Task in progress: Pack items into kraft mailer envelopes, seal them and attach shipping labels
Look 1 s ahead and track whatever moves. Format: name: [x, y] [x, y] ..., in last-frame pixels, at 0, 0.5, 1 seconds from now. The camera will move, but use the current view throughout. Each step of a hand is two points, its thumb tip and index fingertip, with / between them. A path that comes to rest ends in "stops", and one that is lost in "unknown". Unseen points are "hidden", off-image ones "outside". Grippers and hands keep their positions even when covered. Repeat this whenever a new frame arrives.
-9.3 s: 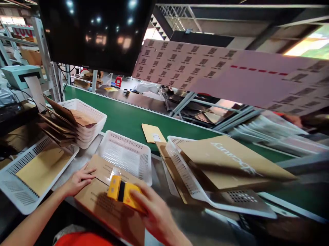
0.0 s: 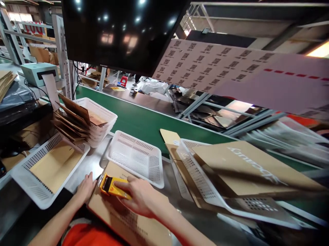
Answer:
yellow tape dispenser with clear tape: [115, 187] [132, 201] outside
right hand: [124, 199]/[118, 191] [148, 224]/[136, 206] outside

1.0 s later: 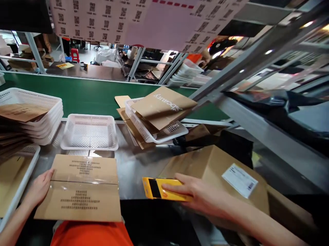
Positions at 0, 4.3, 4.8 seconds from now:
printed cardboard box: [81, 189] hidden [71, 190]
yellow tape dispenser with clear tape: [163, 189] [145, 178] [145, 178]

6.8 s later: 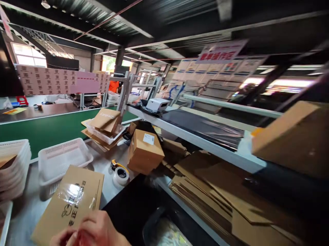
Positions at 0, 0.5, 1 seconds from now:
red sticker with white backing: [82, 239] [83, 240] outside
right hand: [79, 235]/[79, 235] [77, 233]/[80, 235] [77, 228]/[74, 231]

